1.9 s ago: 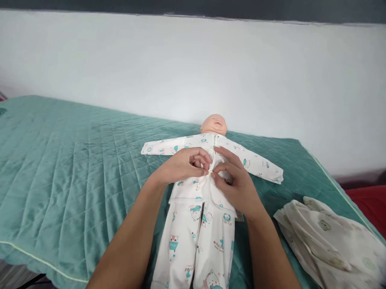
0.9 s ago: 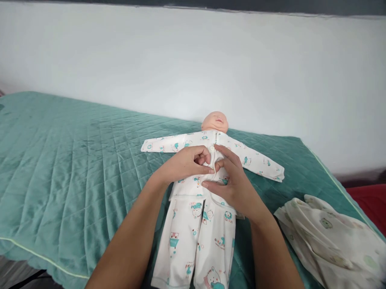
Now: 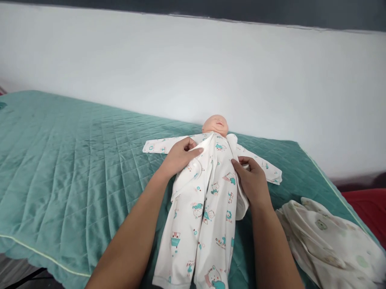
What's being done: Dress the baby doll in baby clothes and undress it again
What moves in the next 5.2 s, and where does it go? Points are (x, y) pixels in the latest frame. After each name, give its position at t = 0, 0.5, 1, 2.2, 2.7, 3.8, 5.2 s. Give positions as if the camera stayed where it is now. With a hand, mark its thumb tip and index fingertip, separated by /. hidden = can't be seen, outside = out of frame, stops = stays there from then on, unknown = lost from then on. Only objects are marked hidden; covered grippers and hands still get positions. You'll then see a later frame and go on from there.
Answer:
white baby shirt with teal print: (196, 169) (244, 162) (246, 181) (178, 167) (179, 165) (178, 171) (245, 178)
left hand: (204, 150)/(196, 151) (181, 139)/(178, 131) (186, 140)/(188, 137) (177, 141)/(179, 137) (172, 140)/(178, 136) (179, 140)/(182, 138) unknown
right hand: (232, 159)/(234, 160) (252, 164)/(254, 156) (238, 152)/(231, 143) (183, 145)/(184, 140) (192, 142)/(194, 138) (235, 145)/(233, 138) (249, 155)/(246, 150)

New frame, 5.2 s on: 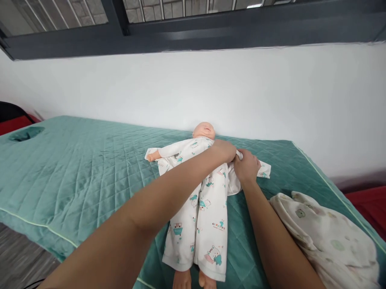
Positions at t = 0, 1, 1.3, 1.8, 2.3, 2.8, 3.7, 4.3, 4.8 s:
baby doll: hidden (196, 143) (193, 160) (191, 163) (192, 154) stops
white baby pants with teal print: (200, 213) (200, 213) (200, 213) (200, 213) (200, 213) (187, 202) (187, 216) (187, 222) (189, 223)
right hand: (238, 154)/(236, 150) (245, 152)/(243, 152) (245, 152)/(244, 151) (248, 152)/(246, 149) (234, 151)/(233, 143) (202, 156)/(205, 143) (196, 168)/(203, 172) (202, 174)/(215, 185) (206, 189)/(215, 190)

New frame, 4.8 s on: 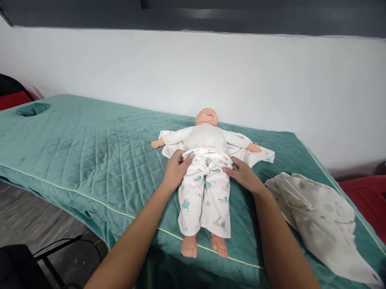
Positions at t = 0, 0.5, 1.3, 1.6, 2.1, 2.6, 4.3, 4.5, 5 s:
baby doll: (206, 140) (213, 132) (211, 141) stops
white baby pants with teal print: (205, 193) (210, 173) (209, 179) (209, 185) (208, 185) (208, 182) (209, 190) (206, 196) (199, 240)
left hand: (192, 153)/(188, 159) (202, 140)/(197, 143) (197, 159)/(189, 170) (196, 158)/(189, 168) (194, 157)/(187, 168) (198, 152)/(192, 161) (201, 212)/(199, 172) (198, 212)/(198, 176) (177, 253)/(195, 211)
right hand: (221, 166)/(227, 168) (224, 159)/(224, 154) (222, 164)/(227, 162) (221, 174)/(227, 179) (219, 175)/(225, 179) (221, 170)/(225, 172) (208, 214)/(220, 186) (210, 213)/(219, 195) (221, 235)/(221, 221)

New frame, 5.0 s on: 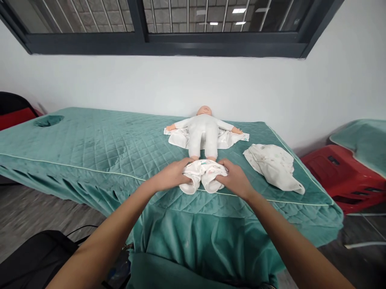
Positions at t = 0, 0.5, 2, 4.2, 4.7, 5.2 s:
baby doll: (203, 128) (203, 128) hidden (153, 109) (145, 118) (144, 121)
white baby shirt with teal print: (225, 139) (225, 139) (225, 139) (225, 139) (225, 139) (210, 136)
white baby pants with teal print: (203, 174) (204, 156) (186, 132) (180, 155) stops
left hand: (192, 180)/(199, 163) (188, 157)/(198, 149) (177, 59)/(157, 69) (145, 107)/(148, 110) (135, 117)/(137, 121) (164, 144)/(172, 136)
right hand: (215, 174)/(215, 169) (231, 131)/(213, 141) (215, 72)/(227, 96) (162, 94)/(169, 95) (152, 107)/(155, 107) unknown

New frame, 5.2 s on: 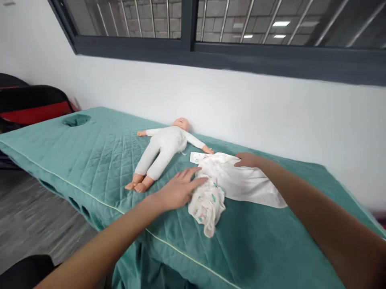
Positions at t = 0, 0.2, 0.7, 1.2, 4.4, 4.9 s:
white baby shirt with teal print: (251, 187) (263, 195) hidden hidden outside outside
white baby pants with teal print: (207, 204) (219, 208) (261, 236) (267, 245) outside outside
left hand: (191, 188)/(203, 178) (213, 203)/(218, 195) (258, 203)/(264, 195) (248, 197)/(252, 183) outside outside

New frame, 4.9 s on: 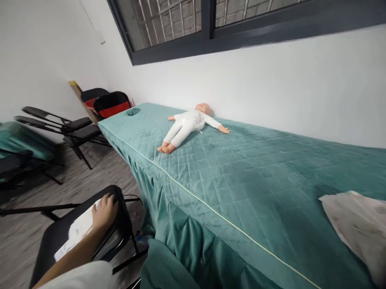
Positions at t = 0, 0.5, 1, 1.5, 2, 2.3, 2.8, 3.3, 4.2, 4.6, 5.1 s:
white baby shirt with teal print: (81, 227) (114, 203) (114, 203) (114, 203) (114, 203) (114, 203) (114, 203) (114, 203) hidden hidden hidden
white baby pants with teal print: (100, 207) (105, 204) (113, 201) (123, 196) (123, 196) (123, 196) (123, 196) (123, 196) hidden hidden hidden
cream baby shirt with green print: (359, 215) (328, 188) (291, 156) (256, 145) (251, 151) (248, 155) (240, 155) (244, 167) hidden hidden hidden
cream baby pants: (365, 245) (327, 221) (299, 203) (254, 190) (258, 191) (267, 189) (288, 182) (286, 173) (283, 180) (274, 187) (275, 179)
left hand: (115, 201)/(113, 195) (167, 181)/(164, 174) (250, 163)/(250, 158) (244, 156)/(241, 151) (240, 153)/(236, 150) (235, 152)/(232, 152) (219, 149)/(225, 148) unknown

